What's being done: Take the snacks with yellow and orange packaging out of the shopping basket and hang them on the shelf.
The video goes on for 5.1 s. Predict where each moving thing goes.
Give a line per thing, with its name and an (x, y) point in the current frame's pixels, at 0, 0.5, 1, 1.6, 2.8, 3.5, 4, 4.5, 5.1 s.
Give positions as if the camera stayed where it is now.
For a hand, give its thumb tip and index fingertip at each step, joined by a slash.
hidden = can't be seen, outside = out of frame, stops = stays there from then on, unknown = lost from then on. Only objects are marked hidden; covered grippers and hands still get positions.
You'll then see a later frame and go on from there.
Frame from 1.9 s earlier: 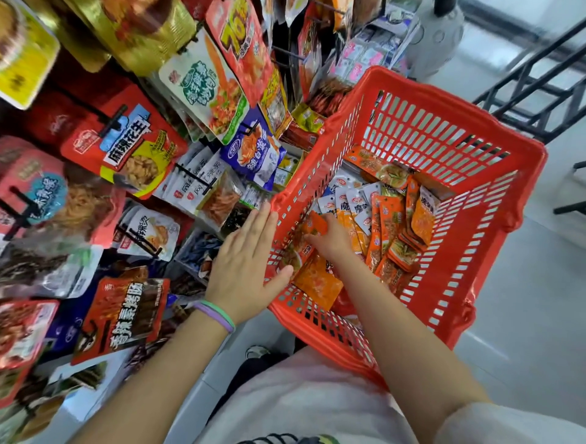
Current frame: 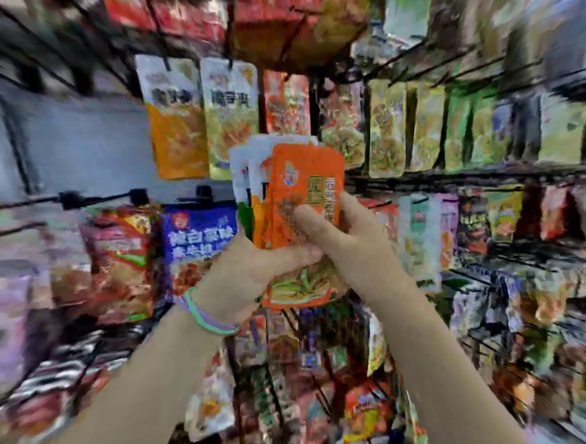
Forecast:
orange snack packet: (305, 224) (248, 165) (291, 108) (287, 112) hidden hidden hidden hidden hidden
orange snack packet: hidden (177, 134) (227, 123) (232, 120) (289, 110) stops
orange and white konjac snack packet: hidden (118, 100) (180, 86) (181, 90) (222, 123) (221, 127) (182, 103) (162, 116) hidden
orange and white konjac snack packet: hidden hidden hidden hidden hidden hidden (137, 112) (151, 117) (196, 108)
green and white konjac snack packet: hidden (88, 101) (161, 86) (163, 94) (175, 97) (97, 89) (31, 81) (38, 83) (87, 111)
right hand: (290, 208)/(290, 195) (247, 120)/(248, 114) (293, 40)/(285, 70) (310, 50)/(312, 52) (306, 46)/(322, 45) (188, 35)/(211, 88) (155, 24)/(163, 51) (113, 23)/(140, 59) (145, 12)/(166, 48)

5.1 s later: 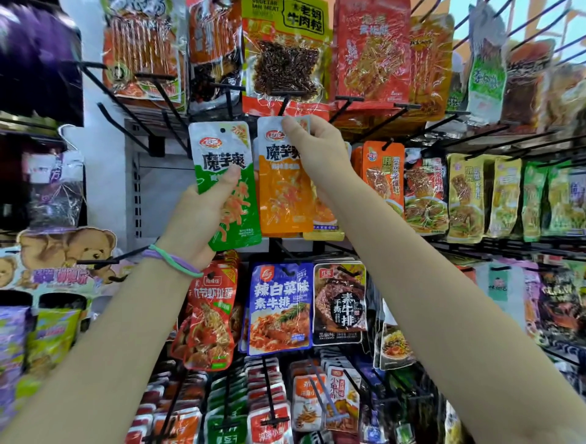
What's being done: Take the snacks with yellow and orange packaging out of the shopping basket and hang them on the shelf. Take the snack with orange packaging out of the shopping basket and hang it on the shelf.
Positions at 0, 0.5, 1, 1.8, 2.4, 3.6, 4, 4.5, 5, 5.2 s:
orange and white konjac snack packet: (286, 176) (286, 206) (286, 206) (286, 206) (286, 206) hidden hidden hidden hidden hidden
green and white konjac snack packet: (226, 186) (235, 190) (267, 189) (231, 173) (230, 176) hidden hidden hidden hidden hidden
left hand: (237, 166)/(243, 179) (251, 175)/(254, 182) (273, 162)/(271, 169) (230, 114)/(230, 117) (226, 120)/(225, 119) outside outside outside outside outside
right hand: (285, 116)/(296, 141) (302, 120)/(302, 131) (269, 145)/(272, 144) (235, 119)/(236, 126) (231, 124)/(230, 132) outside outside outside outside outside

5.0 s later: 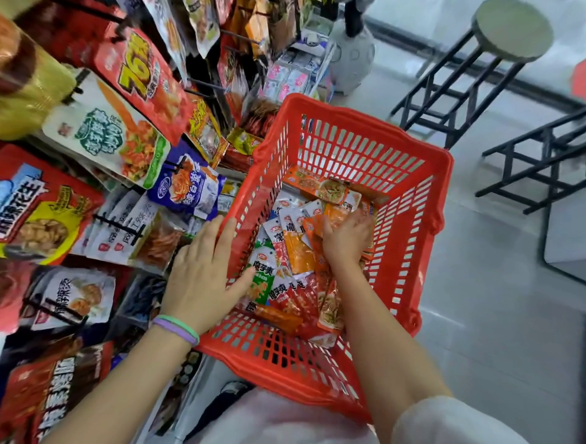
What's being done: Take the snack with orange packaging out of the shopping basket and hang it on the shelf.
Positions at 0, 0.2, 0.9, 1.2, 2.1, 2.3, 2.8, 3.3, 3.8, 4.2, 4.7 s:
orange snack packet: hidden hidden hidden hidden (286, 231) (316, 216) (293, 248) (310, 192) (308, 196) (312, 207) (297, 189)
left hand: (251, 264)/(228, 220) (256, 253)/(228, 220) (262, 247)/(235, 207) (261, 247)/(235, 208) (255, 248)/(235, 206) (257, 247)/(236, 204) (258, 245)/(232, 201) (267, 226)/(241, 190) (262, 227)/(241, 192) (259, 229)/(239, 193) (291, 190)/(298, 185)
right hand: (327, 215)/(358, 211) (319, 221)/(341, 211) (289, 228)/(323, 212) (288, 225)/(310, 216) (272, 222)/(294, 212) (297, 221)/(311, 214) (289, 251)/(302, 221) (299, 194)/(318, 181) (302, 198)/(317, 184) (300, 203)/(311, 196) (286, 201)/(286, 175)

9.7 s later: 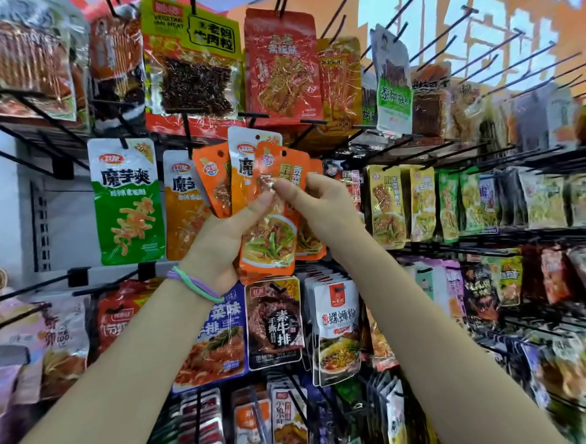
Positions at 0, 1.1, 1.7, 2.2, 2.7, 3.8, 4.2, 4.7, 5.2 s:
orange snack packet: (274, 206) (293, 196) (293, 196) (293, 196) (293, 196) hidden hidden hidden hidden
orange and white konjac snack packet: (244, 179) (259, 203) (258, 213) (175, 196) (179, 188) stops
orange snack packet: (215, 183) (216, 192) (154, 203) (96, 213) (112, 209) (309, 203) (316, 224) hidden hidden
orange snack packet: hidden hidden hidden hidden (52, 176) (244, 208) (278, 213) (317, 202) (314, 212)
orange snack packet: hidden hidden hidden hidden hidden (208, 183) (225, 192) (247, 203) (268, 213)
left hand: (270, 197)/(276, 189) (265, 209)/(273, 198) unknown
right hand: (282, 182)/(289, 200) (279, 167)/(283, 189) (247, 176)/(247, 171) (191, 136)/(197, 163) (205, 137)/(211, 137) (314, 161)/(324, 171) (290, 175)/(290, 186) (316, 152)/(313, 185) (312, 156)/(309, 175)

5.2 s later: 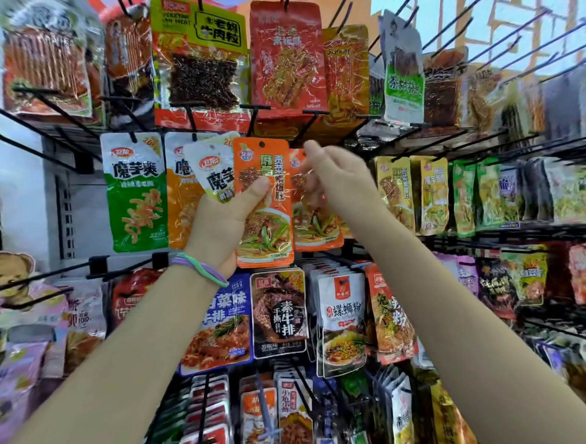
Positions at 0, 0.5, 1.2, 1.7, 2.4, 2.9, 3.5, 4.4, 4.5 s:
orange snack packet: (264, 202) (319, 194) (303, 205) stops
yellow and white konjac snack packet: (216, 179) (249, 212) (241, 204) (256, 176) (257, 188) stops
left hand: (268, 183)/(271, 186) (252, 186)/(269, 202) (251, 182)/(246, 199) (265, 170)/(241, 149) (255, 189)/(247, 140) (260, 192)/(250, 142) (262, 191)/(249, 133) (249, 158)/(231, 125) (244, 143)/(231, 131)
right hand: (313, 146)/(310, 166) (320, 144)/(320, 173) (299, 177)/(306, 174) (264, 133)/(275, 150) (258, 135)/(257, 145) (261, 142)/(254, 142) (252, 139)/(251, 141) (253, 148)/(252, 144) (253, 149)/(254, 144)

